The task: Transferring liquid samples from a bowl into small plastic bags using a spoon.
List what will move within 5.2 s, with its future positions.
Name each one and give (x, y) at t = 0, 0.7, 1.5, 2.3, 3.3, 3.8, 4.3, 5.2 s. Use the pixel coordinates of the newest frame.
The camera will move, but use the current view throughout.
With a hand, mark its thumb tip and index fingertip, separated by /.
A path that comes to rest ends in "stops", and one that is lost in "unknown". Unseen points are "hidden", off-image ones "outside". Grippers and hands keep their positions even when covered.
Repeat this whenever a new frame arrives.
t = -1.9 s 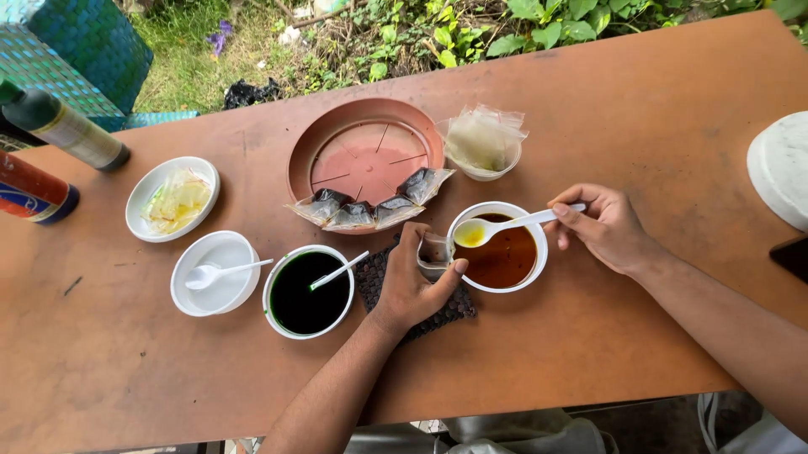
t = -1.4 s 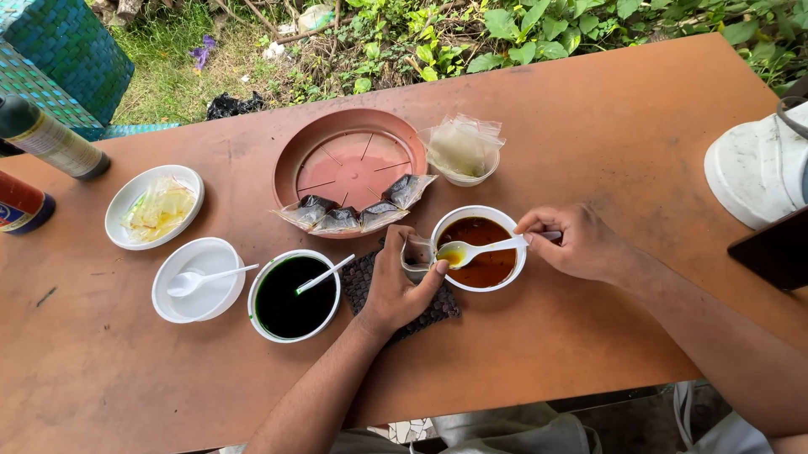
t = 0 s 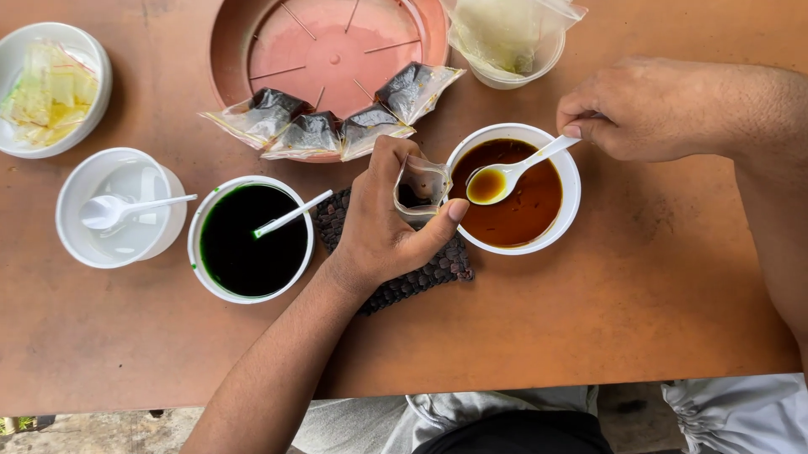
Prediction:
white plastic spoon, yellow-stained: (524, 165) (556, 141) (522, 158) (492, 174) (591, 166) (574, 160) (544, 149) (523, 191)
small clear zip bag: (420, 192) (440, 199) (434, 205) (430, 205) stops
left hand: (461, 202)/(416, 174) (481, 218)/(437, 183) (480, 219)/(434, 181) (475, 213)/(427, 180) stops
right hand: (587, 121)/(589, 153) (623, 88)/(616, 117) (590, 111)/(577, 128) (555, 128)/(557, 135) (632, 151)/(674, 141) (612, 149)/(665, 153) (587, 138)/(628, 152) (552, 183)/(576, 181)

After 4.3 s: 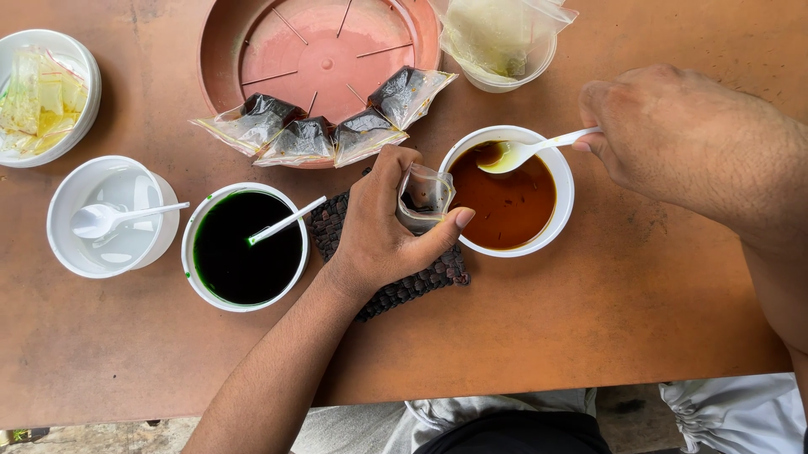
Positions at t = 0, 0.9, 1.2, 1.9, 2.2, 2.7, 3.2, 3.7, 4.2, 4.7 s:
white plastic spoon, yellow-stained: (538, 148) (517, 190) (529, 191) (560, 152) (557, 147) (534, 163) (499, 182) (486, 197) (578, 120) (539, 139)
left hand: (468, 210)/(420, 183) (469, 212)/(420, 183) (468, 212)/(422, 185) (478, 223)/(426, 179) (477, 226)/(429, 181) (479, 225)/(428, 182) (478, 223)/(427, 181) (479, 220)/(427, 181) (475, 217)/(429, 177) (473, 217)/(426, 180)
right hand: (580, 136)/(621, 150) (546, 181)/(570, 179) (555, 183)/(585, 179) (602, 142)/(628, 143) (598, 139)/(623, 145) (571, 152)/(598, 148) (550, 177)/(568, 164) (528, 200)/(550, 192) (621, 110)/(643, 104) (580, 129)/(595, 133)

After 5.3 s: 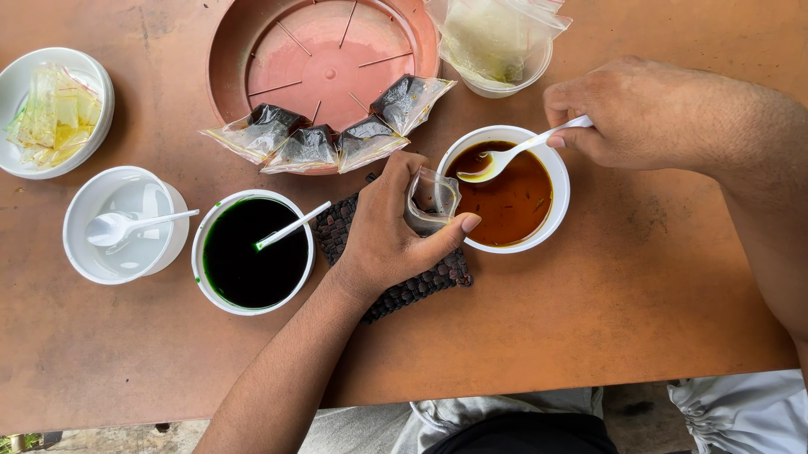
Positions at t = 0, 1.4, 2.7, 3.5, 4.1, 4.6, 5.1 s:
white plastic spoon, yellow-stained: (520, 148) (541, 129) (480, 183) (551, 137) (537, 143) (532, 148) (519, 197)
small clear zip bag: (431, 202) (431, 200) (432, 202) (422, 197) (388, 196) (399, 194) (286, 221)
left hand: (474, 218)/(430, 184) (476, 220)/(427, 184) (476, 219)/(426, 185) (464, 207)/(421, 181) (418, 210)/(392, 178) (454, 207)/(387, 177) (346, 206)/(283, 178)
right hand: (560, 137)/(576, 140) (583, 113)/(599, 114) (527, 156)/(550, 171) (590, 127)/(608, 123) (575, 133)/(595, 137) (568, 145)/(568, 89) (486, 210)/(469, 143)

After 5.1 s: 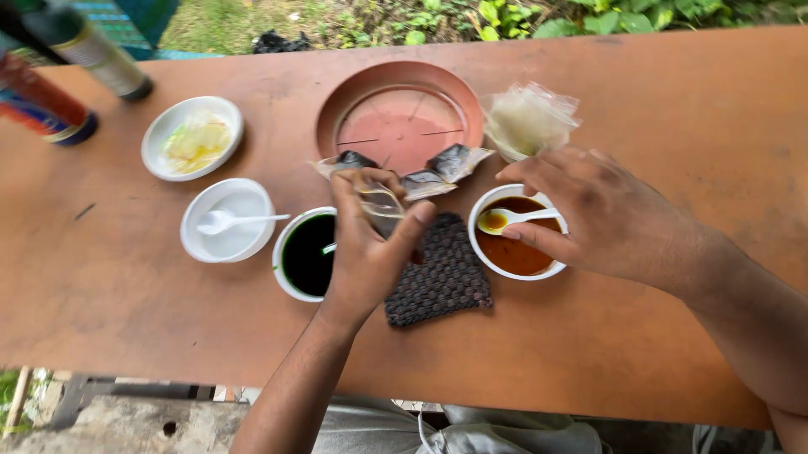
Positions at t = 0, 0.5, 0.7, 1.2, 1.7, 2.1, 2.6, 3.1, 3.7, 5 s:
small clear zip bag: (383, 212) (169, 280) (175, 277) (182, 275) stops
clean white plastic spoon: (240, 219) (240, 219) (230, 224) (227, 220) (207, 214) (187, 204) (144, 244) (160, 249) (226, 195) (169, 197)
left hand: (425, 206)/(385, 186) (206, 255)/(164, 267) (203, 254)/(167, 268) (205, 260)/(173, 271) stops
right hand: (513, 234)/(506, 185) (272, 216)/(272, 194) (255, 227)/(268, 208) (259, 216)/(252, 212) (242, 196)/(243, 201) (217, 166)/(219, 170) (198, 177)/(191, 207) (192, 198)/(188, 206) (248, 166)/(252, 172) (199, 147)/(203, 158)

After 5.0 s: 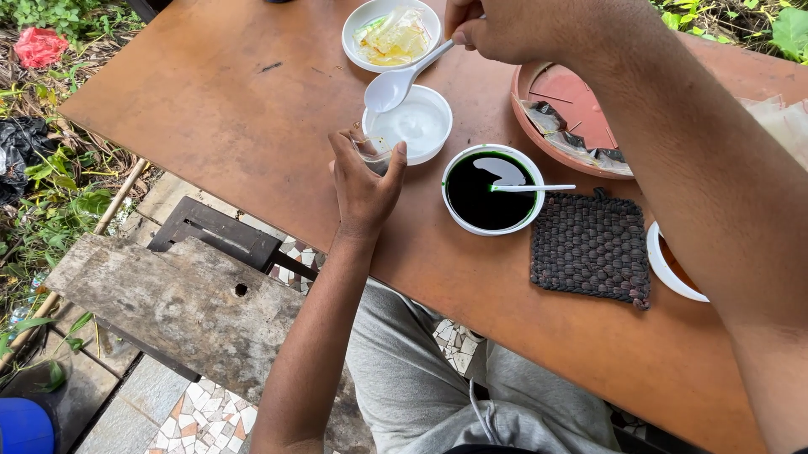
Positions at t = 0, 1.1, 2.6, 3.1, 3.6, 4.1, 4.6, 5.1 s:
small clear zip bag: (374, 154) (374, 153) outside outside outside (691, 109) (652, 113) (622, 136)
clean white plastic spoon: (414, 71) (409, 73) (496, 112) stops
left hand: (400, 144)/(361, 145) (401, 145)/(361, 145) outside outside outside (703, 88)/(686, 86) (650, 94)/(640, 95) (628, 103)/(614, 123)
right hand: (465, 32)/(456, 46) (483, 44)/(474, 64) outside outside outside (717, 92)/(726, 76) (672, 103)/(671, 92) (657, 144)/(632, 126)

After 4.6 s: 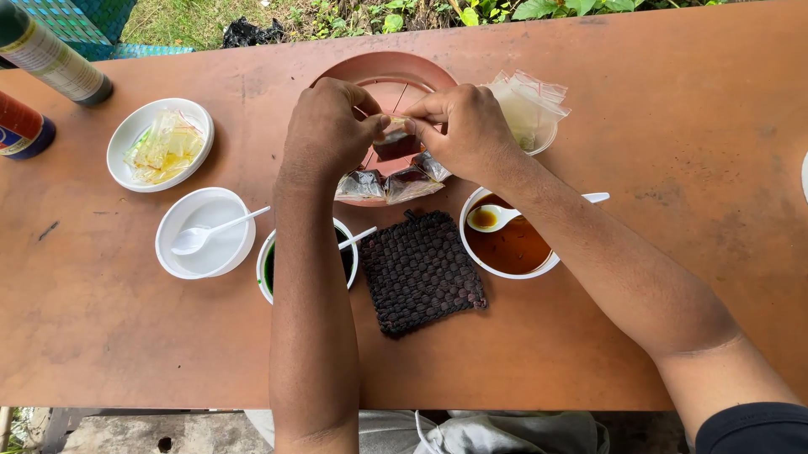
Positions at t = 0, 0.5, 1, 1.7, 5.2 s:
small clear zip bag: (396, 139) (390, 164) (389, 172) hidden (391, 168)
left hand: (386, 122)/(380, 125) (374, 136)/(380, 154) (384, 164)/(380, 180) (411, 120)/outside unknown
right hand: (404, 126)/(398, 116) (419, 160)/(393, 152) (414, 174)/(398, 177) (479, 364)/(403, 117) (565, 99)/(560, 98)

